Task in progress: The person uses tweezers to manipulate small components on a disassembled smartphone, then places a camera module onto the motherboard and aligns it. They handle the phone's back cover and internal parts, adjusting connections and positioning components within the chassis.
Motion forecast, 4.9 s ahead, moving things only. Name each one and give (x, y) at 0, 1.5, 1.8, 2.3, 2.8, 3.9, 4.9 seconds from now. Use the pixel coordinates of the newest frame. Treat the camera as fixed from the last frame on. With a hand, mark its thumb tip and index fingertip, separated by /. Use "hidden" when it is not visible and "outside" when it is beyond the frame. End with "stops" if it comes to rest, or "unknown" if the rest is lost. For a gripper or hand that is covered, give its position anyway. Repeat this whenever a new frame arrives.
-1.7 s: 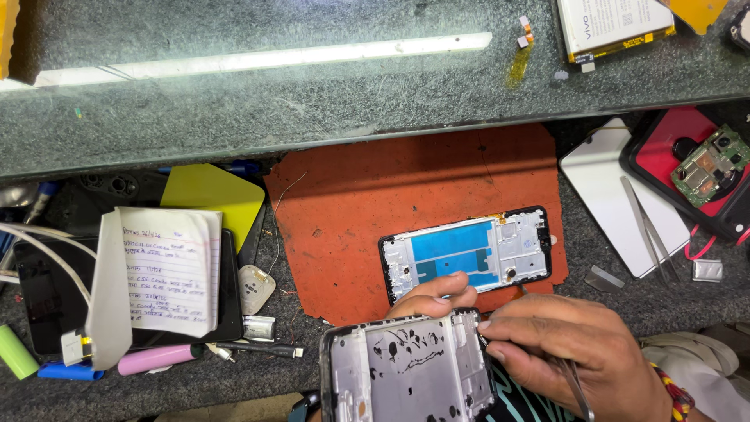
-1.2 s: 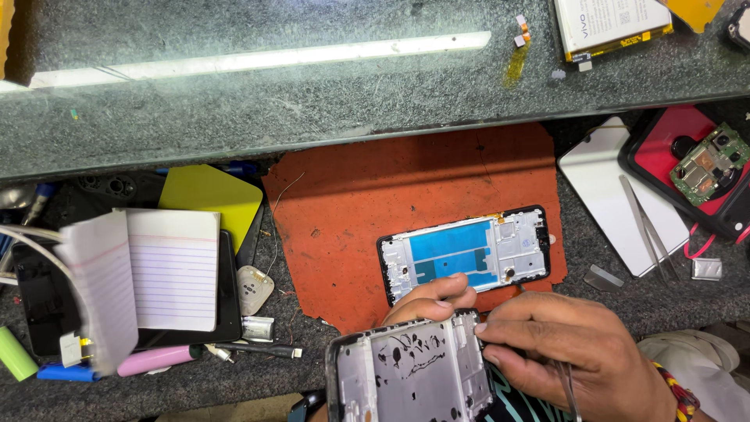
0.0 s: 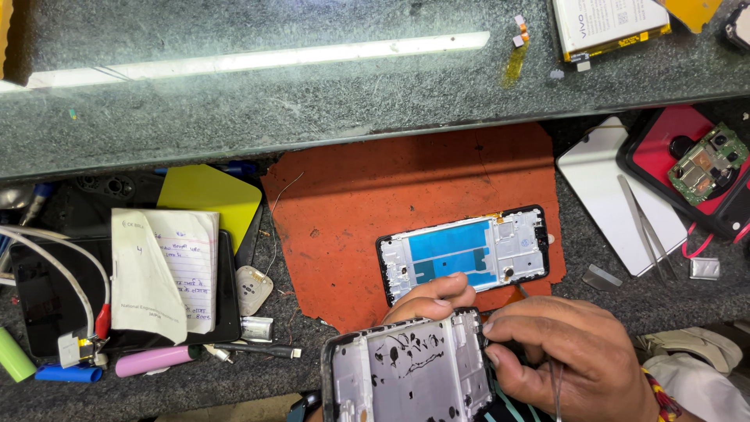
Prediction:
bare silver phone frame with black glue spots: (409, 373) (402, 367) (403, 367) (405, 366) (405, 366) (386, 363) (202, 285)
metal tweezers with perforated grip: (557, 381) (574, 271) (562, 274) (581, 253) (563, 244) (596, 228) (667, 276)
left hand: (425, 348)/(446, 308) (413, 334)/(445, 305) (412, 332)/(443, 304) (407, 328)/(441, 303) (412, 326)/(445, 301) (432, 356)/(444, 300) (273, 304)/(225, 213)
right hand: (488, 355)/(497, 331) (546, 256)/(549, 225) (542, 256)/(544, 227) (559, 252)/(558, 221) (541, 246)/(550, 227) (548, 231)/(549, 219) (627, 249)/(633, 237)

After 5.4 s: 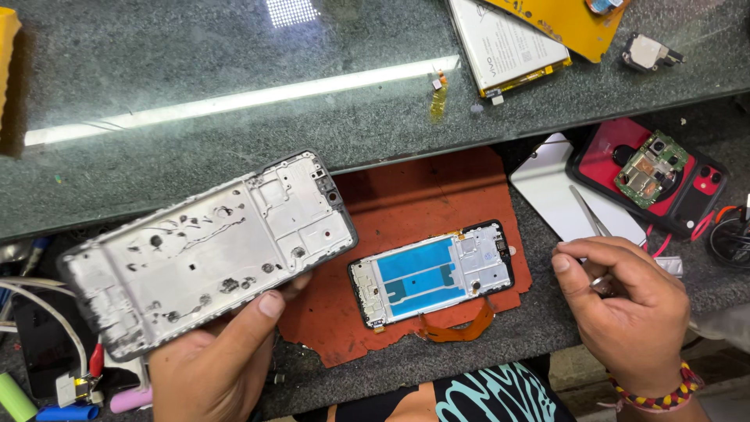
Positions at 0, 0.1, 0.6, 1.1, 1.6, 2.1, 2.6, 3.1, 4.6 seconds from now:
bare silver phone frame with black glue spots: (209, 256) (217, 251) (162, 181) (150, 180) stops
metal tweezers with perforated grip: (599, 279) (598, 278) (598, 277) (575, 317) (536, 347) (537, 388) (533, 398) (477, 365) (574, 307)
orange flex ribbon cable: (461, 334) (461, 334) (461, 334) (461, 334) (458, 336) (450, 354) (448, 338) (412, 303) (396, 296)
left hand: (272, 301)/(256, 241) (272, 296)/(251, 235) (227, 226)/(268, 244) (361, 310)/(366, 289) (377, 324)/(399, 300) (363, 313)/(372, 292) (372, 324)/(378, 297) (364, 318)/(373, 298) (366, 316)/(367, 304)
right hand: (558, 258)/(567, 244) (557, 258)/(566, 244) (558, 254)/(564, 243) (532, 295)/(527, 272) (503, 328)/(487, 303) (507, 363)/(491, 340) (519, 356)/(498, 330) (472, 330)/(454, 307) (542, 277)/(552, 252)

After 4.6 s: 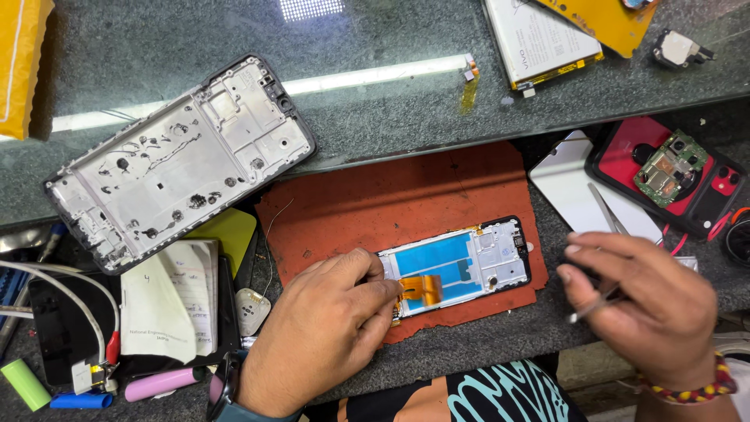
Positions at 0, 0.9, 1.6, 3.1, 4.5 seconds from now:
metal tweezers with perforated grip: (598, 302) (670, 286) stops
orange flex ribbon cable: (420, 288) (435, 282) (435, 282) (435, 282) hidden
green phone motherboard: (670, 168) (670, 168) (673, 179) (507, 259) (513, 249)
left hand: (390, 307)/(391, 296) (394, 310)/(398, 295) (393, 306)/(396, 291) (392, 309)/(395, 293) (490, 306)/(507, 226)
right hand: (565, 272)/(577, 247) (626, 262)/(645, 245) (645, 216)/(705, 152) (520, 303)/(504, 255) (531, 293)/(534, 270)

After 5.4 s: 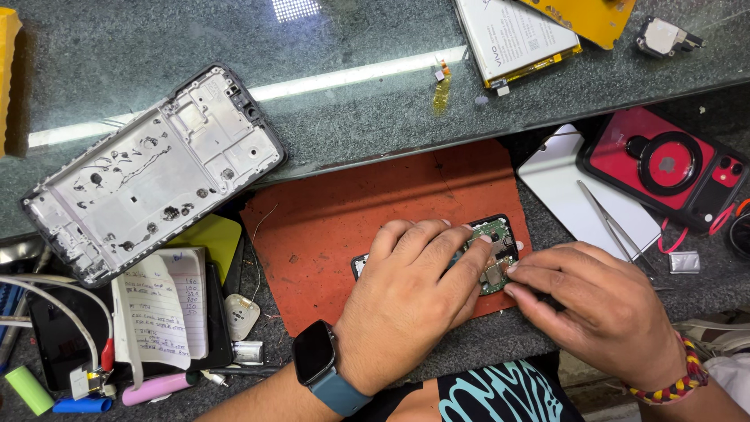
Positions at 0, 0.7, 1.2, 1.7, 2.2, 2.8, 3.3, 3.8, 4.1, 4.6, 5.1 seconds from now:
left hand: (481, 289)/(487, 241) (484, 298)/(481, 252) (486, 297)/(481, 248) (486, 296)/(480, 250) (484, 293)/(478, 247) (483, 298)/(478, 249) (477, 298)/(474, 246) (473, 295)/(462, 239) (473, 295)/(463, 241) (461, 275)/(469, 226) (450, 284)/(466, 200)
right hand: (513, 294)/(515, 269) (516, 291)/(516, 268) (509, 290)/(512, 247) (508, 285)/(511, 244) (505, 291)/(504, 256) (516, 285)/(503, 255) (520, 286)/(501, 252) (513, 282)/(501, 250) (496, 292)/(497, 249) (501, 296)/(501, 243) (470, 288)/(486, 218)

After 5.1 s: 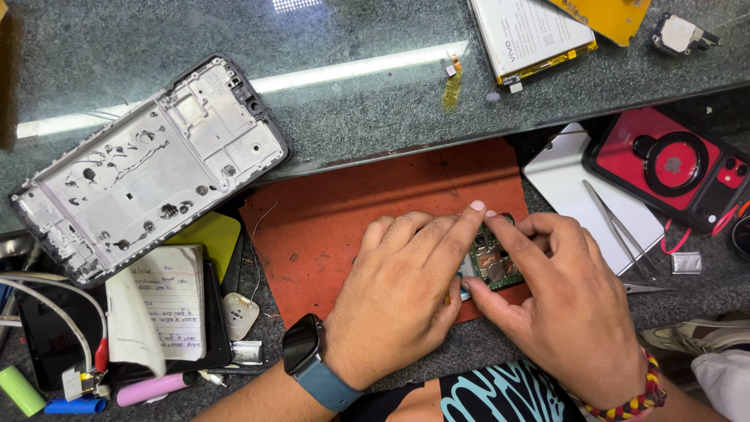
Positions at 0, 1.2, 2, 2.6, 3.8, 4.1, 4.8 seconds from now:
left hand: (457, 286)/(476, 200) (460, 299)/(475, 209) (457, 299)/(475, 213) (478, 313)/(489, 221) stops
right hand: (476, 288)/(493, 218) (470, 242)/(497, 217) (492, 275)/(509, 225) (537, 297)/(533, 259) (533, 308)/(532, 266) (524, 302)/(521, 274) (531, 311)/(515, 283)

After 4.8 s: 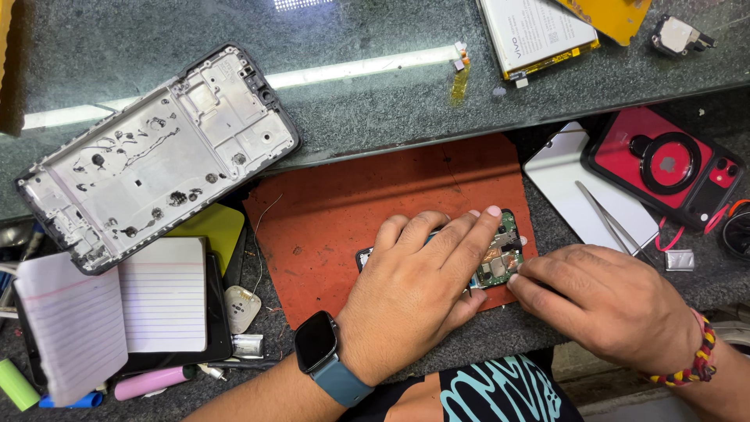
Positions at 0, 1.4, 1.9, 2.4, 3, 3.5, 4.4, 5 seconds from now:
left hand: (480, 299)/(494, 211) (488, 293)/(485, 239) (489, 290)/(486, 239) (490, 289)/(487, 242) (485, 294)/(476, 236) stops
right hand: (533, 303)/(518, 276) (524, 298)/(518, 276) (519, 296)/(518, 271) (523, 293)/(518, 272) (521, 294)/(518, 271) (513, 289)/(496, 238) (510, 290)/(493, 243) (512, 291)/(500, 255)

